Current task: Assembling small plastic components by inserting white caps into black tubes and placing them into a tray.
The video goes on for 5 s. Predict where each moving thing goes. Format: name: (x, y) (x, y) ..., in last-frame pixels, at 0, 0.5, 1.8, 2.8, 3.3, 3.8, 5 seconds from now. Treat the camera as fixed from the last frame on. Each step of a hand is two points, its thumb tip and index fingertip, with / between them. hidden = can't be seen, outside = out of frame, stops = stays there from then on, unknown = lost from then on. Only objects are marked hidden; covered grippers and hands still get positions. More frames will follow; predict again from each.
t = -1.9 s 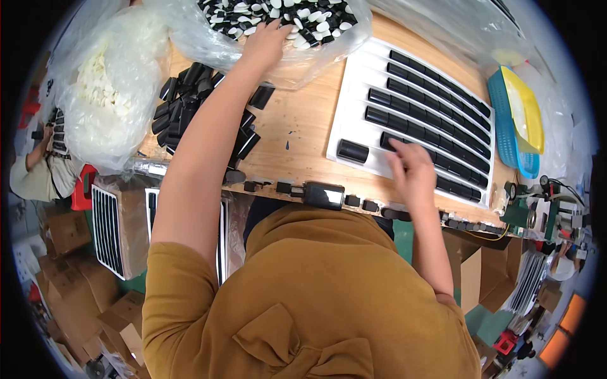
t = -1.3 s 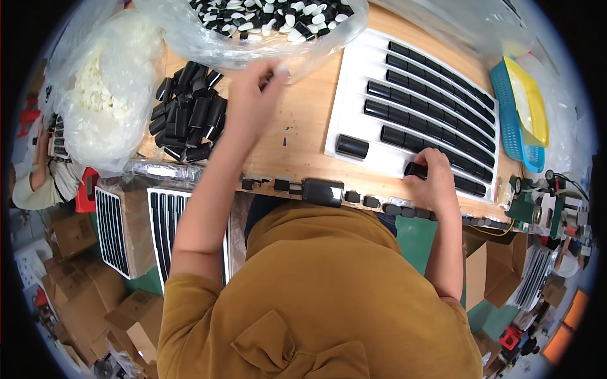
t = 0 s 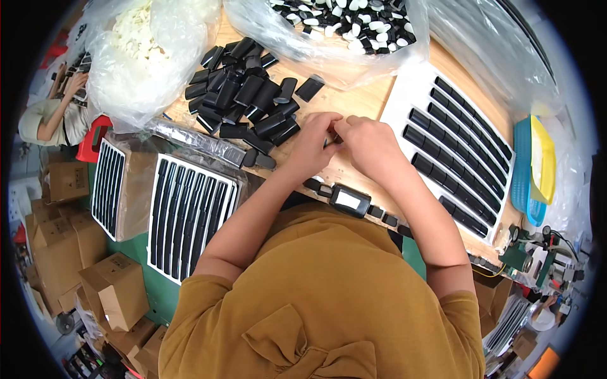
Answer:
glossy black tube: (337, 135) (342, 135) (383, 131) (411, 171) stops
glossy black tube: hidden (450, 205) hidden (455, 198) (453, 195) (424, 152) (342, 132)
white-tipped black cap: hidden hidden (328, 82) (341, 131) (340, 129) (338, 132) hidden
left hand: (338, 146)/(340, 120) (311, 42)/(318, 37) (310, 80)/(329, 71) (337, 135)/(343, 123) (337, 134)/(342, 122) (336, 139)/(340, 126) (312, 60)/(322, 53)
right hand: (347, 144)/(344, 133) (350, 144)/(345, 132) (384, 133)/(382, 127) (449, 190)/(455, 193) (439, 196)/(460, 200) (415, 162)/(426, 153) (349, 142)/(342, 126)

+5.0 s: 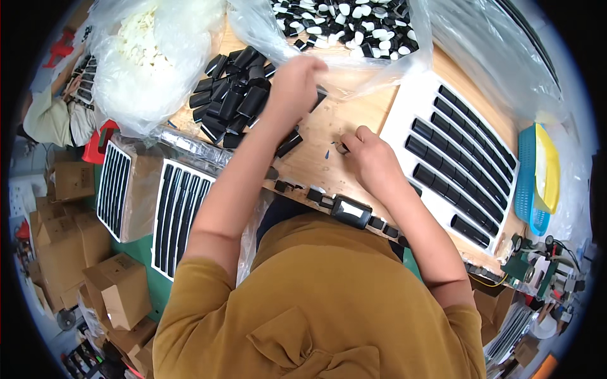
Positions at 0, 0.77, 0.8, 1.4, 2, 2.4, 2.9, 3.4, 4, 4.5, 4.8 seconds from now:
glossy black tube: (343, 147) (441, 191) (441, 193) (432, 192) stops
glossy black tube: (459, 225) (466, 217) (466, 217) (470, 212) (464, 205) (363, 147) (349, 148) (352, 146) (458, 194) (448, 201) (446, 200)
white-tipped black cap: hidden (341, 120) (343, 126) (346, 145) (343, 148) (347, 150) hidden hidden hidden hidden hidden
left hand: (312, 73)/(321, 66) (336, 125)/(336, 110) (337, 132)/(338, 116) (343, 150)/(343, 138) (339, 154)/(339, 141) (344, 158)/(342, 144) (343, 157)/(341, 144) (334, 44)/(336, 38) (345, 132)/(344, 117) (343, 143)/(342, 130) (338, 138)/(335, 124)
right hand: (351, 156)/(343, 140) (444, 189)/(450, 188) (443, 193)/(451, 195) (467, 209)/(470, 214) (457, 202)/(470, 201) (364, 155)/(365, 140) (353, 158)/(351, 144) (354, 156)/(355, 143) (454, 192)/(467, 193) (453, 204)/(457, 212) (467, 212)/(469, 215)

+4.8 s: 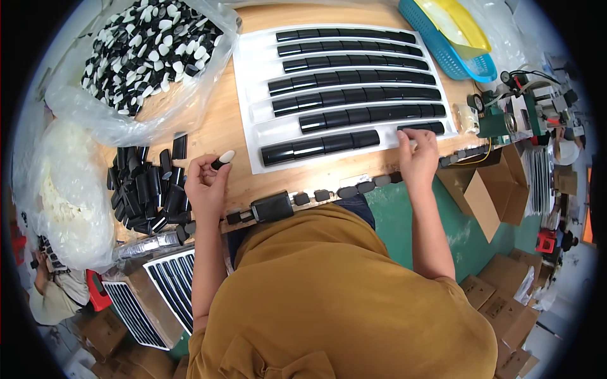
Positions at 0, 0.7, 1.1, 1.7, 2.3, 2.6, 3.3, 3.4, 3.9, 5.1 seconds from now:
glossy black tube: (366, 138) (363, 132) (238, 195) (305, 163) (374, 134) (369, 135) (365, 144) stops
glossy black tube: (408, 130) (408, 130) (408, 130) (408, 130) hidden hidden (404, 129) (403, 124) (235, 154) hidden
white-tipped black cap: (223, 160) (207, 164) (188, 177) (188, 177) (221, 148) (225, 151) (228, 160) (221, 165) (217, 175) hidden
left hand: (228, 166)/(216, 158) (211, 165)/(204, 158) (196, 145)/(195, 129) (253, 157)/(253, 136) (221, 153)/(214, 145) (228, 156)/(221, 146) (229, 167)/(222, 157) (227, 170)/(220, 160) (235, 170)/(227, 161) (241, 110)/(244, 96)
right hand: (395, 134)/(401, 134) (364, 137)/(371, 121) (247, 196)/(235, 187) (254, 204)/(244, 197) (373, 134)/(383, 122) (373, 137)/(384, 127) (403, 129)/(417, 128) (400, 126)/(414, 124) (252, 153)/(240, 140) (245, 165)/(234, 157)

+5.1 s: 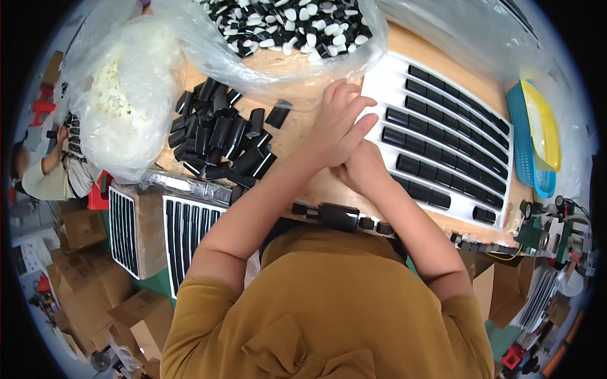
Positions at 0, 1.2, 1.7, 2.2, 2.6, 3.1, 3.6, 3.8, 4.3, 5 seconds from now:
glossy black tube: (480, 214) (480, 214) (480, 204) (480, 186) (328, 153) (325, 156) (341, 149) (348, 146) (479, 202) (472, 207)
glossy black tube: (490, 217) (490, 217) (490, 217) (490, 217) (490, 217) (490, 217) (490, 217) (490, 217) (490, 217) (488, 205)
white-tipped black cap: hidden (307, 66) (318, 136) (321, 152) hidden hidden hidden hidden hidden hidden
left hand: (368, 115)/(372, 103) (303, 72)/(295, 64) (316, 144)/(313, 133) (318, 157)/(320, 147) (321, 163)/(319, 147) (320, 111)/(324, 101) (358, 107)/(362, 104) (325, 56)/(330, 53) (318, 58)/(327, 52) (304, 95)/(303, 85)
right hand: (336, 160)/(331, 147) (461, 198)/(466, 201) (479, 205)/(488, 213) (469, 183)/(481, 179) (333, 159)/(330, 145) (330, 162)/(325, 150) (331, 163)/(330, 156) (350, 156)/(354, 141) (479, 201)/(486, 208) (488, 206)/(496, 212)

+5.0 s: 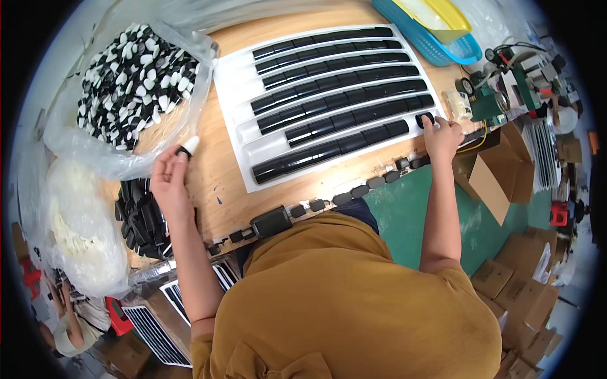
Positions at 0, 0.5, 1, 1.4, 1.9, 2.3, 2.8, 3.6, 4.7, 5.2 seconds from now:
glossy black tube: (424, 119) (326, 121) (219, 198) (221, 196) (224, 193) (401, 107) (417, 123) (418, 134) stops
glossy black tube: hidden hidden (428, 112) (428, 112) (428, 112) (428, 112) (428, 112) (429, 101) (212, 201) (328, 153)
white-tipped black cap: (188, 148) (228, 187) hidden hidden hidden hidden hidden hidden hidden hidden
white-tipped black cap: hidden hidden hidden hidden hidden hidden (150, 125) (221, 182) hidden hidden
left hand: (182, 156)/(177, 147) (228, 195)/(221, 185) (232, 196)/(218, 184) (213, 146)/(215, 133) (174, 110)/(172, 91) (167, 111)/(168, 99) (156, 126)/(149, 126) (223, 187)/(216, 181) (208, 181)/(201, 170) (211, 136)/(218, 127)
right hand: (426, 120)/(439, 119) (326, 128)/(329, 110) (235, 195)/(223, 187) (237, 196)/(230, 190) (238, 192)/(230, 184) (400, 104)/(416, 99) (423, 120)/(431, 120) (426, 100)/(441, 99) (236, 192)/(223, 185) (239, 191)/(228, 187)

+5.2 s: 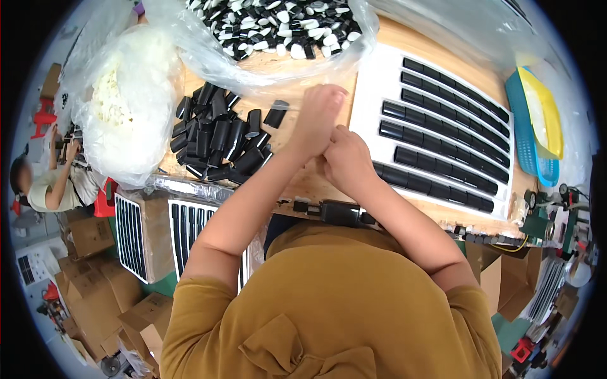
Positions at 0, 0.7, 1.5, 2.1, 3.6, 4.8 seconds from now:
glossy black tube: (426, 172) (505, 195) (500, 201) (495, 207) stops
glossy black tube: (406, 156) (406, 156) (406, 156) (402, 150) (366, 144) (307, 146)
white-tipped black cap: hidden hidden (302, 128) (311, 138) (312, 143) hidden
left hand: (337, 94)/(343, 91) (289, 41)/(275, 45) (299, 131)/(297, 122) (309, 145)/(309, 134) (312, 152)/(310, 139) (314, 155)/(310, 137)
right hand: (326, 155)/(319, 146) (505, 194)/(509, 199) (481, 168)/(486, 167) (404, 156)/(408, 142) (362, 147)/(369, 130) (319, 149)/(320, 137)

